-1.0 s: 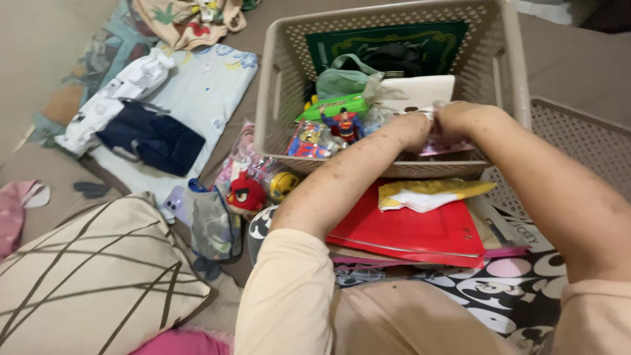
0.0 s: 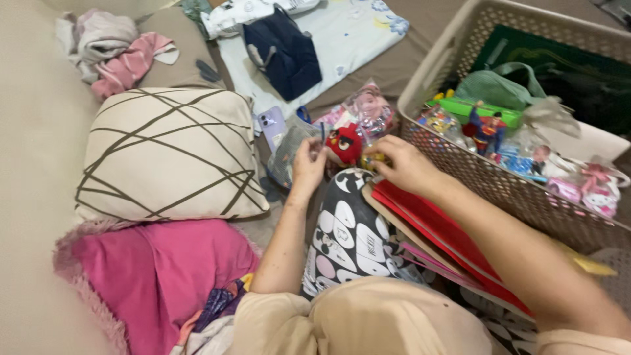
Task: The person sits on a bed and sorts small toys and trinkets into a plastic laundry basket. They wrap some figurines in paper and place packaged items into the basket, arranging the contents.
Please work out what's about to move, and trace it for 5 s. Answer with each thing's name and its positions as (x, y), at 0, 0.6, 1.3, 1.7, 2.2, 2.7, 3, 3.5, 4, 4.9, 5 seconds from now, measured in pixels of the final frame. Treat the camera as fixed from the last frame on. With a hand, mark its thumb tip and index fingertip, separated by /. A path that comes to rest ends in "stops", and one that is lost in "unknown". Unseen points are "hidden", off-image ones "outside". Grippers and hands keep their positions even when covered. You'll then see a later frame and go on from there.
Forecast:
red Angry Birds plush toy: (344, 144) (350, 129) (518, 133) (566, 134) (548, 158) (533, 164) stops
yellow emoji toy in clear plastic bag: (373, 159) (373, 159) (373, 159) (373, 159) (373, 159) (373, 159) (388, 159) (377, 139) (397, 153) outside outside
left hand: (328, 147)/(321, 138) (319, 139)/(331, 132) (491, 144)/(508, 124) (620, 132)/(598, 110) (600, 133)/(571, 137) (395, 125)/(387, 122) (386, 154)/(377, 147) (366, 126)/(367, 122) (391, 132)/(398, 125) outside outside
right hand: (377, 166)/(371, 153) (360, 157)/(365, 115) (549, 174)/(613, 118) (594, 164)/outside (578, 157)/(578, 137) (422, 160)/(417, 142) (403, 168)/(408, 143) (405, 162)/(415, 126) (448, 180)/(465, 150) outside outside

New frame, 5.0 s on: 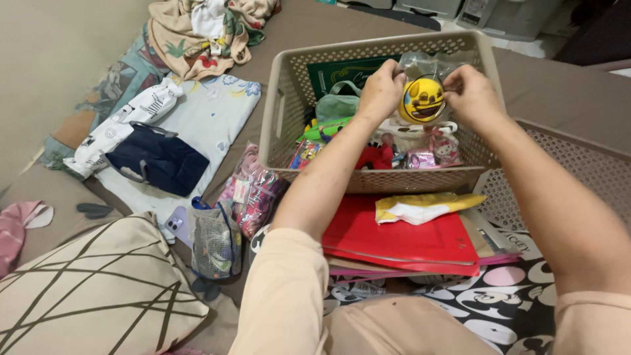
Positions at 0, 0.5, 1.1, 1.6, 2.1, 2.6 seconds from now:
yellow emoji toy in clear plastic bag: (423, 99) (415, 123) (409, 109) (420, 105) (383, 131) (383, 131)
left hand: (404, 74)/(398, 70) (415, 121)/(409, 106) (409, 125)/(400, 103) (413, 107)/(416, 94) (234, 199)/(223, 189) (179, 233)/(151, 232)
right hand: (445, 97)/(449, 86) (422, 130)/(411, 104) (420, 129)/(418, 104) (421, 118)/(416, 96) (301, 218)/(287, 217) (235, 246)/(224, 245)

